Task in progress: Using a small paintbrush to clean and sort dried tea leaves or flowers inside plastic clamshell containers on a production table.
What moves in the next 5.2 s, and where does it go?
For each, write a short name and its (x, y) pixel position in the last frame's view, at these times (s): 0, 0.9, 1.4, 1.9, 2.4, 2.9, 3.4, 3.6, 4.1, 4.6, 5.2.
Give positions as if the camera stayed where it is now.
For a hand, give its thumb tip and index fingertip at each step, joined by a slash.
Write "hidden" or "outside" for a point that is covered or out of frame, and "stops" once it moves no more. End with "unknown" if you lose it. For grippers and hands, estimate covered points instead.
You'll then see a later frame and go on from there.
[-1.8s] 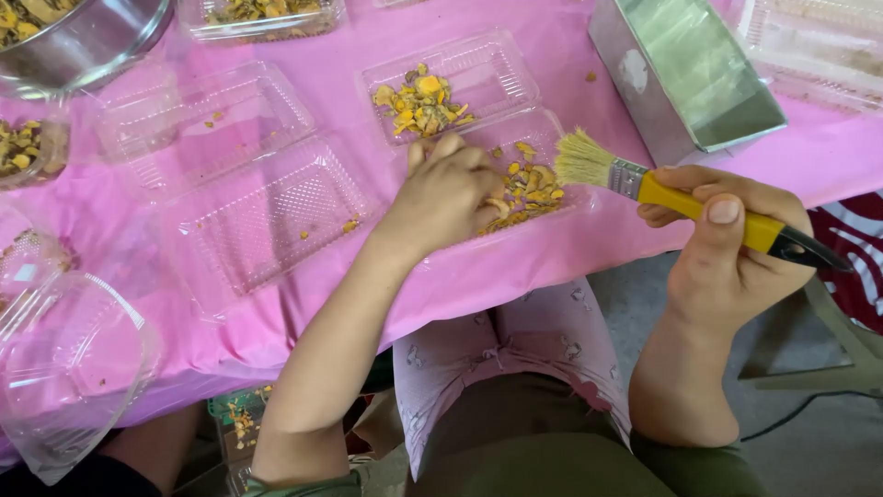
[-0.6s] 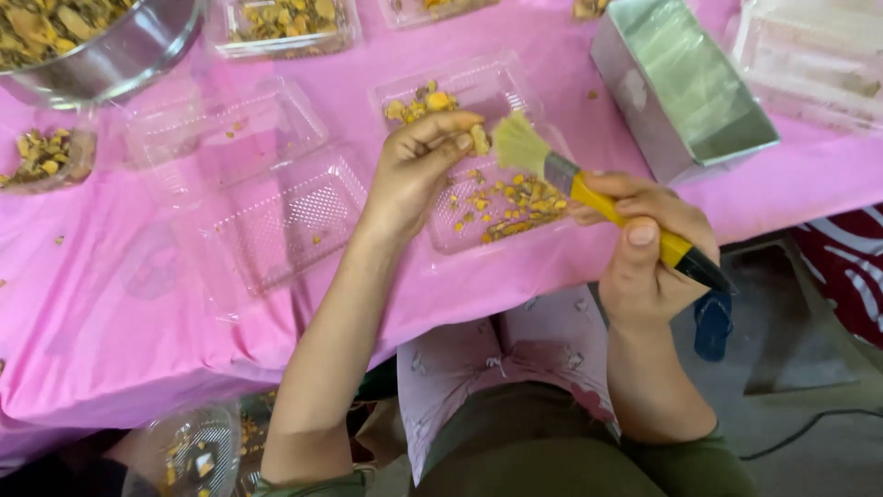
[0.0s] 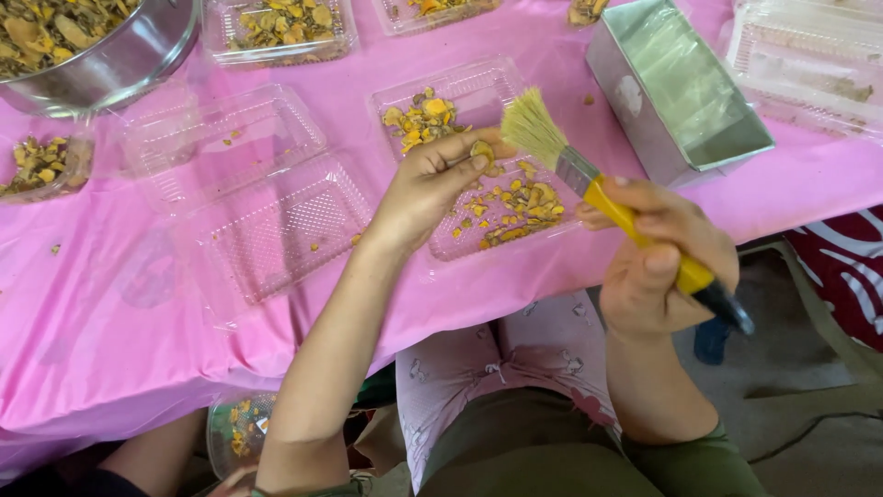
yellow-handled paintbrush: (621, 211) (629, 184) (720, 209) (616, 202) (591, 202) (565, 182) (686, 211) (683, 211) (581, 189) (652, 168) (588, 190)
brownish dried chip: hidden hidden hidden (507, 147) (492, 120) (488, 129) hidden hidden hidden hidden hidden
broad orange dried slice: hidden hidden hidden hidden hidden hidden hidden (538, 169) (525, 146) (507, 113) (525, 133)
left hand: (487, 160)/(500, 131) (452, 105)/(462, 82) (515, 198)/(518, 209) (507, 154)/(516, 115) (487, 117)/(492, 91) (487, 130)/(487, 78) (521, 183)/(517, 180) (502, 182)/(514, 185) (501, 148)/(503, 152) (490, 122)/(505, 122) (510, 158)/(538, 140)
right hand: (663, 253)/(651, 224) (641, 192)/(635, 188) (763, 218)/(741, 202) (645, 218)/(627, 211) (604, 199)/(584, 190) (579, 210)/(549, 208) (726, 222)/(702, 202) (723, 221)/(700, 203) (591, 195)/(587, 195) (687, 180)/(669, 159) (606, 186)/(598, 182)

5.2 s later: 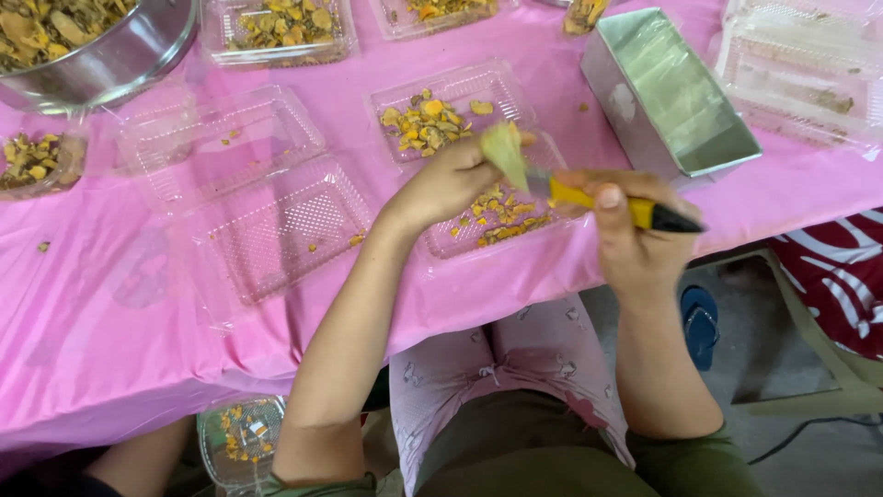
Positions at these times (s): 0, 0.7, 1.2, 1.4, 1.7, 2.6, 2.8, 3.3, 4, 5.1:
yellow-handled paintbrush: (586, 195) (599, 194) (688, 206) (682, 210) (604, 199) (664, 206) (672, 209) (620, 214) (613, 220) (642, 212)
broad orange dried slice: (524, 138) (452, 114) hidden hidden hidden hidden hidden hidden hidden hidden
yellow dried chip: hidden hidden hidden hidden hidden hidden hidden (509, 137) (524, 160) hidden
left hand: (508, 163)/(536, 145) (428, 117)/(461, 93) (489, 167)/(487, 176) (475, 178)/(477, 181) (506, 143)/(519, 130) (423, 134)/(423, 150) (487, 200)/(473, 192) (502, 143)/(515, 131) (517, 166)/(541, 139) (446, 118)/(457, 98)
right hand: (605, 190)/(597, 187) (604, 181)/(587, 181) (718, 196)/(692, 193) (708, 197)/(678, 192) (609, 201)/(596, 205) (698, 205)/(679, 189) (703, 208)/(689, 199) (642, 217)/(622, 211) (635, 221)/(615, 222) (667, 210)/(653, 208)

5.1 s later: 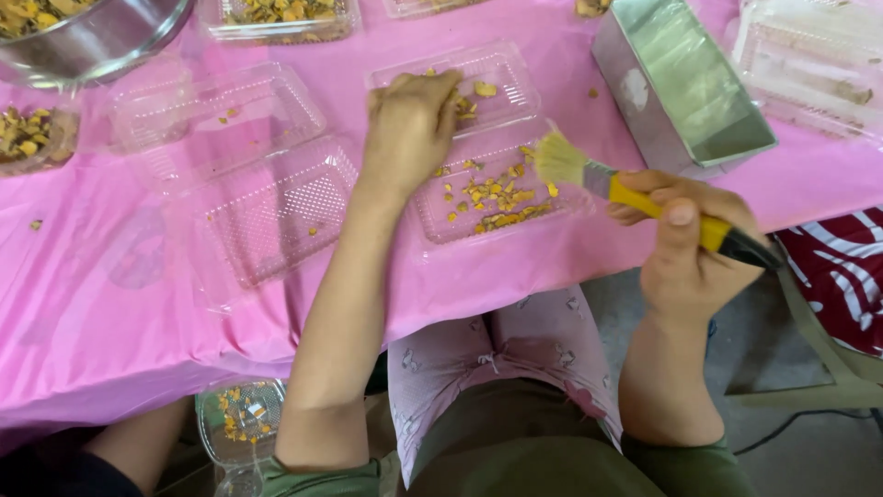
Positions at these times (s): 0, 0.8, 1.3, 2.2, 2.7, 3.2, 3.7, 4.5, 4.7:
yellow-handled paintbrush: (651, 202) (599, 208) (634, 181) (652, 166) (662, 177) (674, 183) (580, 193) (641, 194) (640, 192)
left hand: (451, 100)/(463, 79) (508, 136)/(516, 124) (511, 119)/(513, 115) (516, 164)/(499, 162) (502, 161)/(501, 165) (506, 157)/(498, 168) (498, 113)/(507, 104) (441, 191)/(457, 194) (479, 180)/(462, 193)
right hand: (678, 200)/(662, 197) (609, 199)/(600, 205) (681, 213)/(675, 201) (696, 166)/(677, 167) (711, 185)/(690, 178) (721, 193)/(700, 182) (584, 184)/(582, 193) (673, 200)/(661, 191) (678, 202)/(666, 187)

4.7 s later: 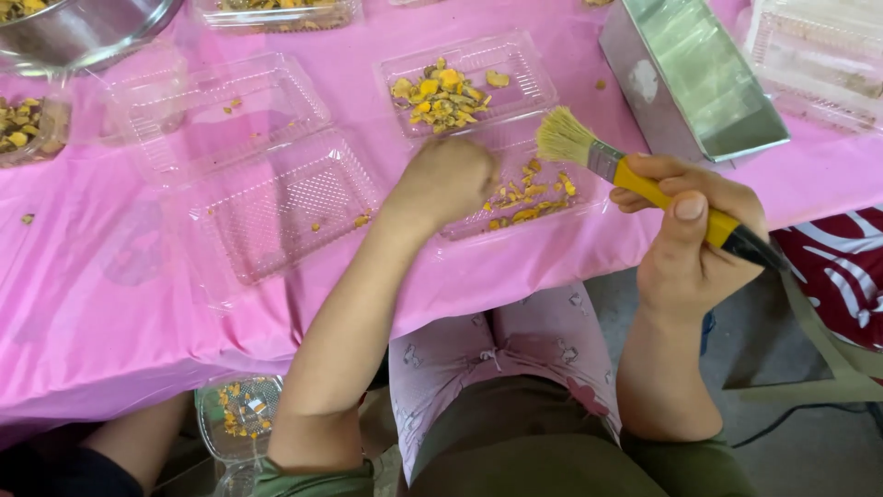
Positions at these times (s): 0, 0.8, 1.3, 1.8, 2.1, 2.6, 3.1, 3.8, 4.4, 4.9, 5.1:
yellow-handled paintbrush: (653, 188) (580, 206) (688, 203) (613, 203) (607, 201) (622, 205) (662, 205) (655, 195) (675, 201) (617, 201) (584, 190)
left hand: (483, 175)/(466, 188) (501, 114)/(509, 106) (529, 208)/(526, 180) (519, 145)/(524, 132) (514, 129)/(520, 124) (410, 130)/(417, 146) (427, 204)/(446, 213) (495, 126)/(504, 89) (499, 177)/(497, 175) (509, 110)/(519, 111) (496, 111)/(515, 98)
right hand: (692, 199)/(678, 183) (582, 198)/(565, 190) (726, 200)/(703, 195) (625, 198)/(610, 204) (625, 196)/(607, 190) (649, 205)/(625, 205) (705, 209)/(682, 197) (700, 190)/(682, 188) (732, 202)/(704, 199) (639, 203)/(611, 191) (592, 191)/(580, 184)

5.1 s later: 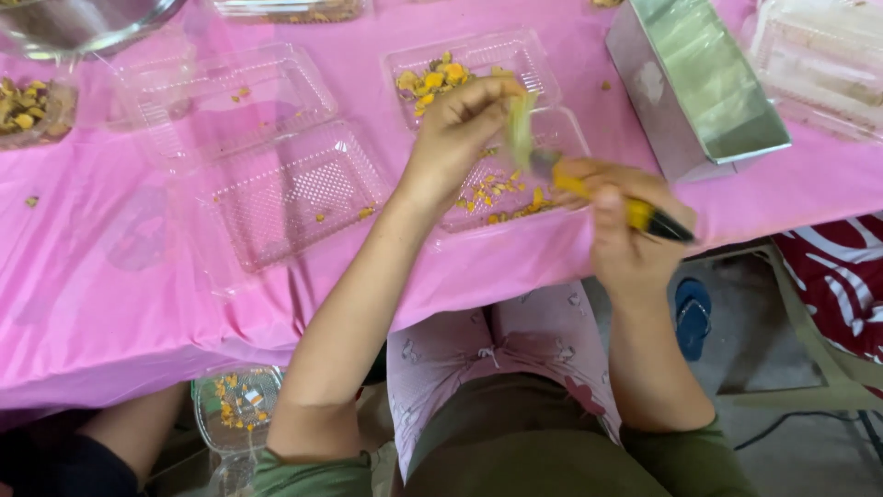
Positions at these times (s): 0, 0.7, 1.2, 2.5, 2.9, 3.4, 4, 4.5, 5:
yellow-handled paintbrush: (593, 188) (666, 202) (570, 154) (618, 173) (568, 175) (603, 168) (590, 162) (622, 162) (667, 168)
yellow dried sliver: hidden hidden hidden (492, 120) (481, 118) (484, 116) (480, 115) (458, 73) hidden
left hand: (507, 107)/(527, 95) (501, 186)/(531, 169) (478, 211)/(485, 200) (489, 118)/(492, 103) (488, 126)/(497, 105) (479, 117)/(487, 100) (477, 116)/(483, 103) (453, 71)/(459, 60) (429, 89)/(431, 101)
right hand: (602, 189)/(590, 181) (711, 201)/(693, 191) (590, 161)/(579, 151) (647, 190)/(637, 167) (585, 183)/(570, 172) (632, 188)/(625, 159) (618, 188)/(597, 159) (639, 161)/(629, 151) (729, 169)/(697, 167)

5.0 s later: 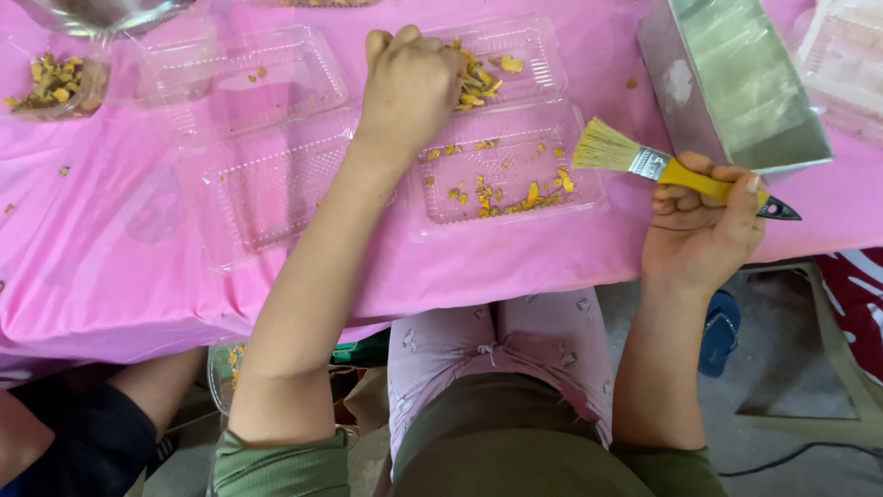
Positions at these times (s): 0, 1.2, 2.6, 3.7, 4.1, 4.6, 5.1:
yellow-handled paintbrush: (683, 174) (577, 191) (684, 161) (686, 165) (604, 182) (618, 155) (640, 156)
small yellow dried chip: hidden hidden hidden (553, 138) (531, 81) (527, 85) (523, 88)
left hand: (437, 79)/(438, 91) (506, 122)/(511, 112) (562, 177)/(542, 154) (543, 142)/(544, 144) (525, 86)/(532, 84) (514, 98)/(524, 104) (514, 92)/(523, 98)
right hand: (750, 180)/(716, 175) (584, 193)/(580, 180) (745, 169)/(712, 159) (752, 173)/(717, 166) (633, 182)/(615, 170) (643, 169)/(631, 147) (681, 166)/(667, 148)

